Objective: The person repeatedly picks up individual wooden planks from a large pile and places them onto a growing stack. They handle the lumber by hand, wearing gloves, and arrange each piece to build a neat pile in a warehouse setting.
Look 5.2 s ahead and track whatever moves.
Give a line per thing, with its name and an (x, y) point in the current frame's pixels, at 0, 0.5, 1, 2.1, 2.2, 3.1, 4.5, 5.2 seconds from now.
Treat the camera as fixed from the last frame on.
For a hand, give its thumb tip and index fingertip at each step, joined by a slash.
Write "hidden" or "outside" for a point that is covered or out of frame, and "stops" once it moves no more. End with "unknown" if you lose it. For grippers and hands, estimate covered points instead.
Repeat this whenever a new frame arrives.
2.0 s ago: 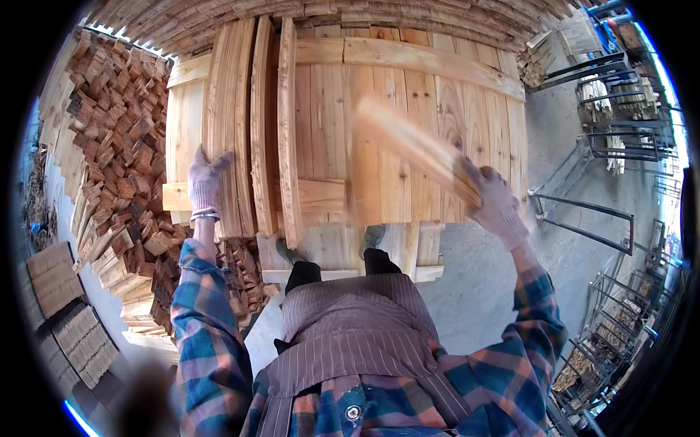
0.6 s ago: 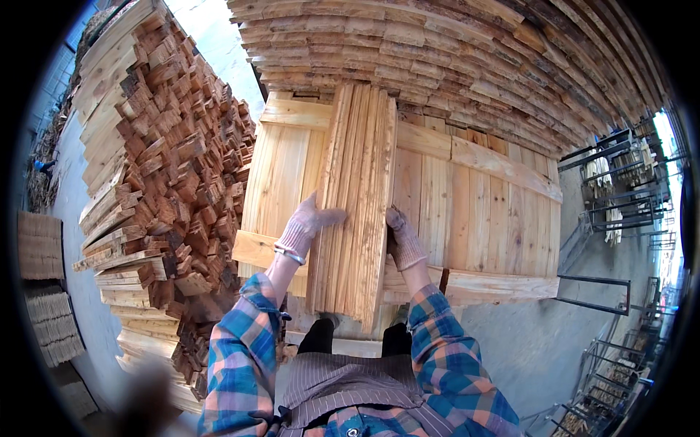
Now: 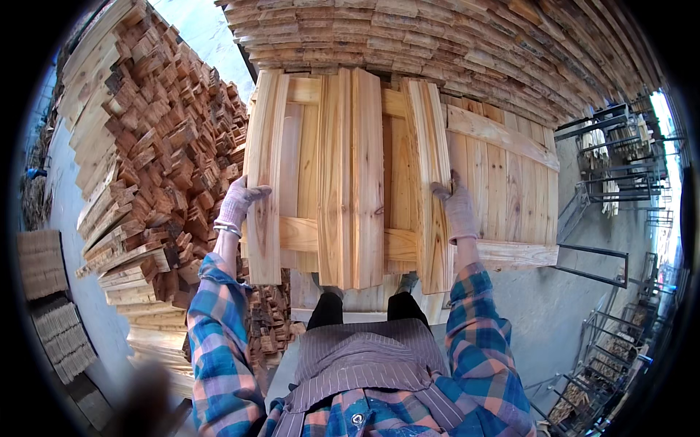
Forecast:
bundle of wooden planks: (350, 180) (368, 179) (380, 181) (348, 179) (347, 180) (332, 167) stops
left hand: (267, 187)/(258, 178) (355, 208)/(352, 158) (371, 189)/(359, 154) (307, 186)/(295, 153) (299, 183)/(281, 152) (254, 157)/(247, 158) (303, 231)/(286, 262) (361, 276)/(358, 274)
right hand: (433, 187)/(452, 171) (440, 196)/(466, 166) (453, 196)/(465, 172) (462, 196)/(467, 177) (463, 197)/(468, 178) (435, 181)/(445, 164) (416, 187)/(416, 163) (408, 179)/(405, 154)

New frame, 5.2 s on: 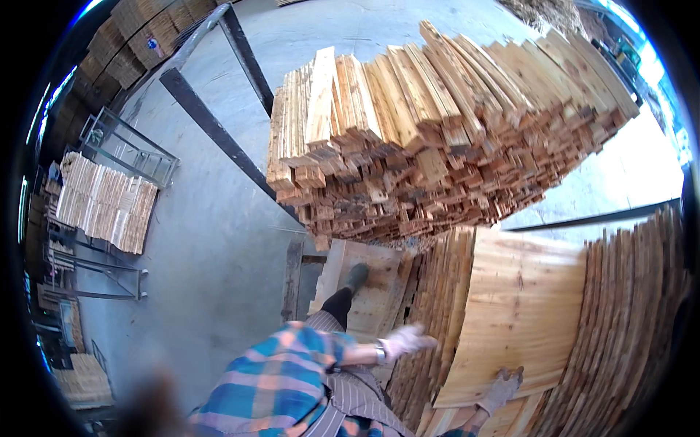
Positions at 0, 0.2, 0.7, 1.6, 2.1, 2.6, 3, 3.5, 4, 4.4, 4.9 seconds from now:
bundle of wooden planks: (348, 98) (348, 98) (348, 98) (344, 99) (361, 91) (368, 144) (357, 198) (467, 286) outside outside outside
left hand: (435, 336)/(422, 329) (359, 208)/(329, 187) (284, 136)/(281, 135) (342, 154)/(333, 123) (367, 111)/(345, 105) (351, 194)/(352, 187) (326, 201)/(336, 208) (440, 288)/(445, 270) outside/(480, 419) (477, 415)/(480, 408) (490, 388)/(503, 378)
right hand: (502, 368)/(520, 364) (466, 283)/(490, 261) (361, 150)/(378, 123) (368, 154)/(379, 123) (395, 127)/(406, 108) (403, 172)/(406, 171) (368, 210)/(363, 217) (483, 327)/(473, 306) outside outside outside

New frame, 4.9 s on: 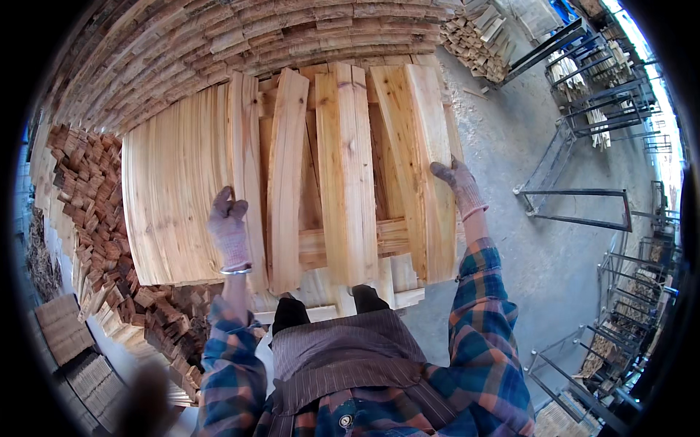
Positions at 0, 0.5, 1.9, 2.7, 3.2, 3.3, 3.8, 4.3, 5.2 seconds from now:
bundle of wooden planks: (348, 177) (347, 176) (354, 172) (360, 168) (350, 169) (351, 169) (357, 164) (338, 153) (338, 153)
left hand: (243, 203)/(231, 189) (268, 201)/(260, 185) (403, 203)/(391, 162) (384, 172)/(364, 135) (251, 192)/(221, 181) (256, 202)/(224, 188) (260, 203)/(228, 185) (245, 246)/(239, 235) (325, 268)/(344, 275)
right hand: (430, 163)/(438, 153) (430, 163)/(432, 156) (436, 166)/(469, 131) (447, 158)/(470, 131) (445, 159)/(457, 136) (442, 159)/(454, 134) (451, 142)/(462, 122) (462, 171)/(463, 159) (430, 256)/(424, 267)

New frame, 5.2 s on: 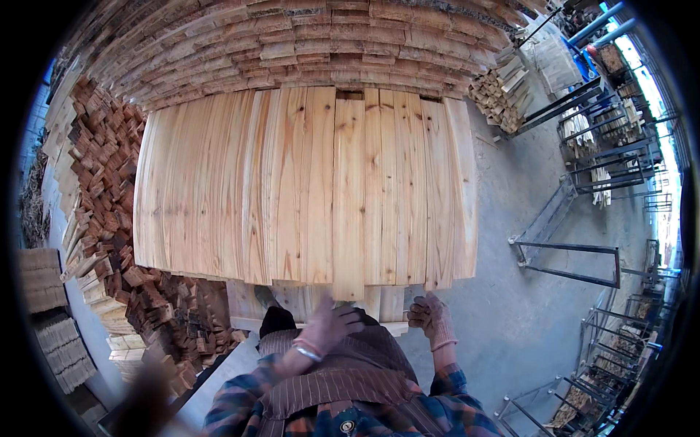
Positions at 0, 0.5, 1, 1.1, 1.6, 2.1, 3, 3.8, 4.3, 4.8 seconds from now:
small bunch of wooden planks: hidden hidden (62, 281) (62, 281) (61, 277) (64, 272) (84, 280) (137, 248) (144, 163) (178, 127)
wavy-grained wooden plank: hidden hidden hidden hidden hidden hidden hidden (167, 268) (181, 249) (190, 248)
wavy-grained wooden plank: hidden hidden hidden hidden hidden hidden hidden hidden (176, 153) (200, 125)
left hand: (324, 286)/(339, 296) (346, 248)/(364, 248) (203, 334)/(203, 338) (188, 337)/(189, 341) (143, 332)/(145, 330) (157, 318)/(157, 319) (113, 285)/(133, 256) (185, 269)/(170, 248) (201, 229)/(188, 203) (208, 228)/(196, 204)
right hand: (424, 290)/(416, 299) (427, 276)/(431, 280) (265, 270)/(257, 242) (212, 273)/(197, 245) (92, 237)/(75, 231) (88, 242)/(92, 226) (175, 303)/(153, 287) (206, 240)/(196, 197) (202, 172)/(191, 129) (217, 141)/(202, 107)

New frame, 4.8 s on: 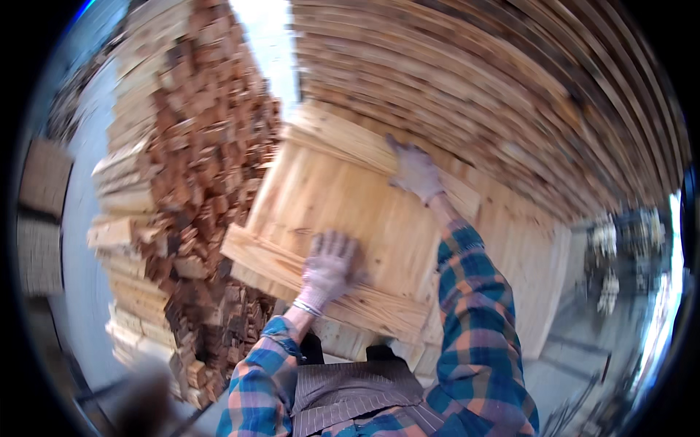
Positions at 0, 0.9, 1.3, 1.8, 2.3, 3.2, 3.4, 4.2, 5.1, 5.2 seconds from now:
small bunch of wooden planks: (388, 155) (520, 229) (523, 222) (524, 216) stops
wavy-grained wooden plank: (323, 282) (325, 289) (332, 287) (320, 279) (338, 293) stops
wavy-grained wooden plank: (372, 151) (383, 160) stops
bundle of wooden planks: (122, 255) (122, 255) (122, 255) (122, 255) (122, 255) (117, 253) (117, 254) (144, 268) (159, 291) (156, 273)
bark-edged wooden plank: hidden hidden hidden hidden (99, 259) (102, 235) (101, 236) (134, 248) (166, 282) (163, 268)
left hand: (361, 271)/(351, 240) (334, 267)/(332, 237) (336, 264)/(337, 237) (354, 264)/(349, 238) (364, 271)/(352, 243) (138, 249)/(149, 253) (133, 246)/(146, 251) (155, 294)/(164, 288) (199, 347)/(184, 311) (208, 345)/(189, 304)
right hand: (401, 185)/(396, 139) (531, 248)/(524, 220) (530, 226)/(520, 210) (388, 327)/(385, 298) (402, 316)/(396, 288) (143, 229)/(142, 210) (143, 227)/(145, 214) (186, 261)/(192, 260) (226, 365)/(210, 307) (240, 378)/(218, 303)

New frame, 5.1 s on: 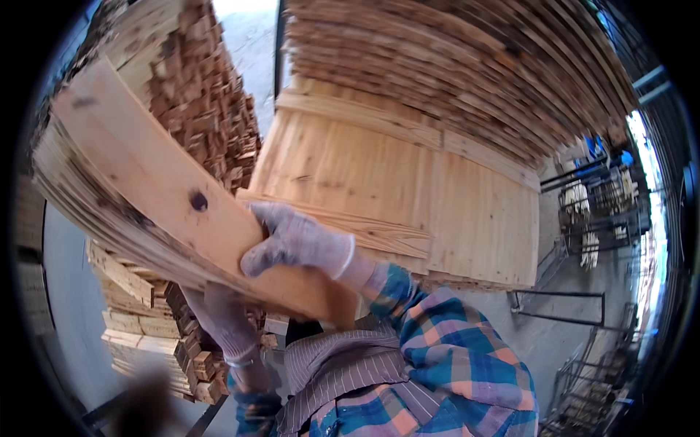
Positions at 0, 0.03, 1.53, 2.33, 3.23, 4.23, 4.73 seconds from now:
bundle of wooden planks: (175, 219) (186, 183) (385, 185) (394, 197) (391, 199) (390, 188) (373, 188)
bark-edged wooden plank: (191, 191) (204, 154) (409, 215) (484, 263) (479, 262) (474, 268) (474, 268)
left hand: (217, 269)/(196, 248) (231, 253)/(205, 230) (383, 202)/(342, 174) (378, 200)/(339, 165) (365, 193)/(333, 162) (373, 198)/(340, 173) (353, 192)/(346, 184)
right hand: (251, 269)/(231, 221) (272, 262)/(247, 198) (401, 202)/(421, 183) (496, 276)/(484, 250) (485, 261)/(474, 247) (396, 211)/(397, 199) (383, 192)/(388, 193)

